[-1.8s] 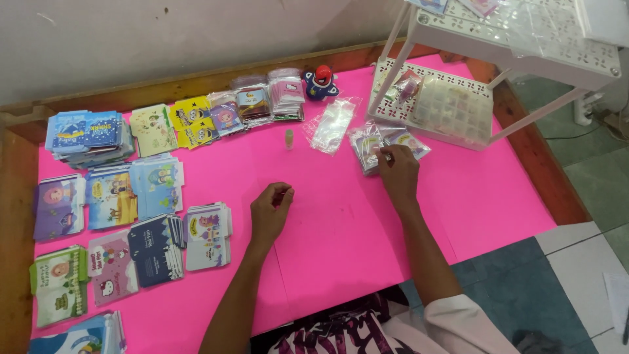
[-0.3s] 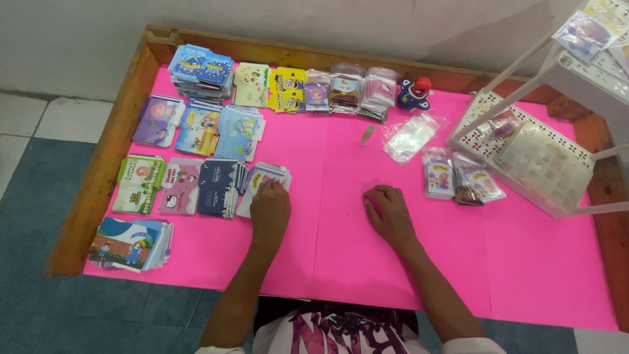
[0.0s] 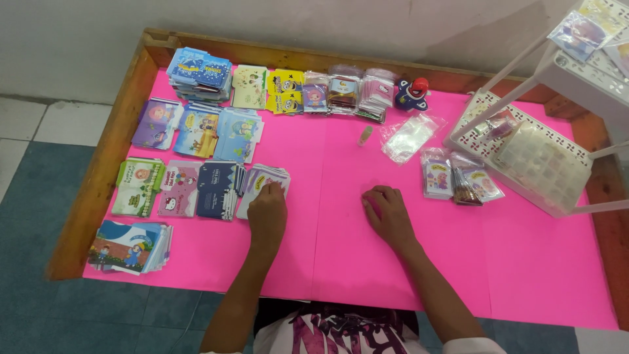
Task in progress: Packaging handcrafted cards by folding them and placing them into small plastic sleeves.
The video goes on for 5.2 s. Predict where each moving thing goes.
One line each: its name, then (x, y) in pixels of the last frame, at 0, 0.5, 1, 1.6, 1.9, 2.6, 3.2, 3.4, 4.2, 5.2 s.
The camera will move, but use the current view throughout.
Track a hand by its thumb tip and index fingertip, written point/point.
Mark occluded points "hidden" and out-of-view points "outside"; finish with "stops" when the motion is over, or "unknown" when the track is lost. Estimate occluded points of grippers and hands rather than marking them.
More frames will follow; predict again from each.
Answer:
white foldable card with cartoon print: (262, 191) (331, 211) (358, 190) (359, 193) (357, 187) stops
small glue stick: (365, 136) (365, 136) (365, 136) (366, 136) (387, 179) (376, 194) (377, 193) (379, 184) (375, 174) (369, 193)
left hand: (281, 190)/(275, 191) (331, 191)/(328, 191) (359, 186)/(340, 157) (354, 183)/(352, 181) (352, 183)/(354, 176) (351, 179)/(356, 174) (351, 180)/(357, 172) (351, 179)/(357, 170) stops
right hand: (365, 202)/(365, 197) (375, 196)/(370, 191) (383, 190)/(382, 185) (365, 148)/(358, 134) (378, 175)/(385, 160) (365, 195)/(371, 188) (367, 194)/(372, 187) (369, 184)/(376, 178) (365, 173)/(372, 168) (360, 195)/(366, 188)

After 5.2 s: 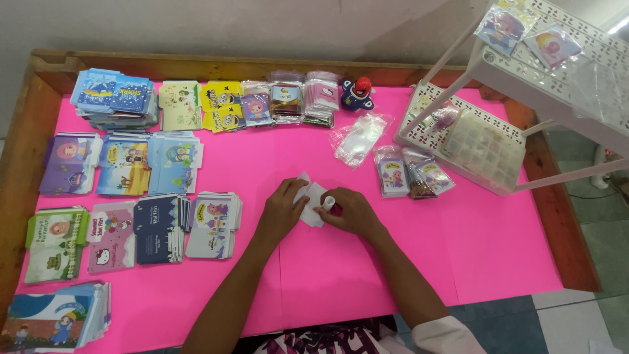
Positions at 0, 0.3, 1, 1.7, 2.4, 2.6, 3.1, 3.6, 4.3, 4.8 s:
small glue stick: (327, 204) (322, 210) (331, 184) (329, 200) (329, 206) (338, 190) (328, 187) (333, 197) (323, 212) (328, 182)
left hand: (306, 196)/(306, 183) (306, 197)/(306, 183) (306, 195)/(306, 183) (306, 196)/(306, 183) (306, 196)/(306, 183) (306, 196)/(306, 183) (306, 195)/(306, 183) (306, 196)/(306, 183) (305, 195)/(305, 194) (306, 196)/(304, 196)
right hand: (317, 210)/(322, 201) (314, 218)/(317, 210) (320, 187)/(323, 179) (319, 204)/(324, 200) (319, 214)/(321, 209) (327, 193)/(332, 186) (318, 189)/(320, 180) (323, 201)/(331, 198) (312, 219)/(314, 214) (318, 185)/(322, 178)

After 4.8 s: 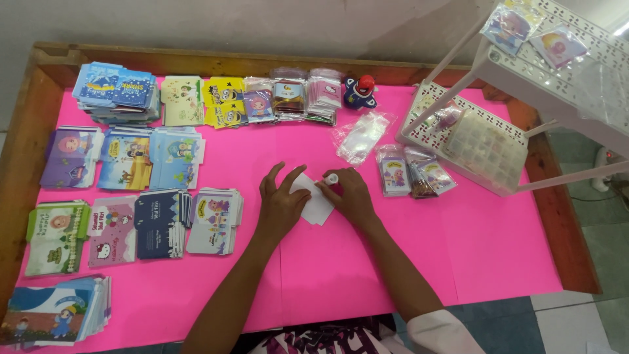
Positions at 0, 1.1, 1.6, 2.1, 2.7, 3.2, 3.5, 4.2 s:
small glue stick: (330, 180) (327, 199) (324, 199) (326, 200) (322, 203) (320, 198) (342, 191) (334, 187)
left hand: (308, 194)/(306, 194) (313, 200)/(317, 195) (312, 197)/(315, 197) (318, 202)/(318, 192) (317, 206)/(312, 197) (315, 201)/(305, 194) (310, 188)/(308, 181) (311, 195)/(309, 194)
right hand: (320, 183)/(324, 176) (324, 199)/(321, 187) (323, 200)/(321, 188) (324, 201)/(319, 191) (325, 203)/(314, 199) (321, 206)/(314, 194) (330, 195)/(333, 186) (325, 192)/(327, 184)

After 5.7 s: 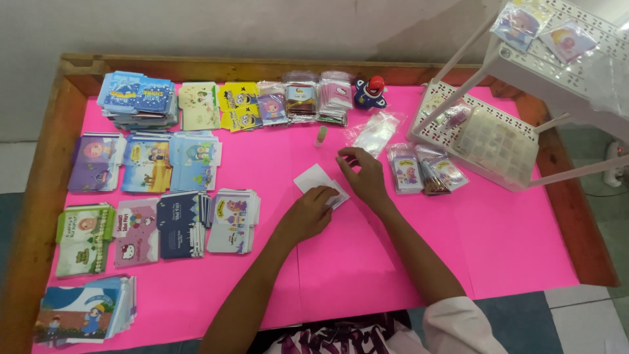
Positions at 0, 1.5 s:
right hand: (338, 160)/(341, 152) (334, 211)/(332, 213)

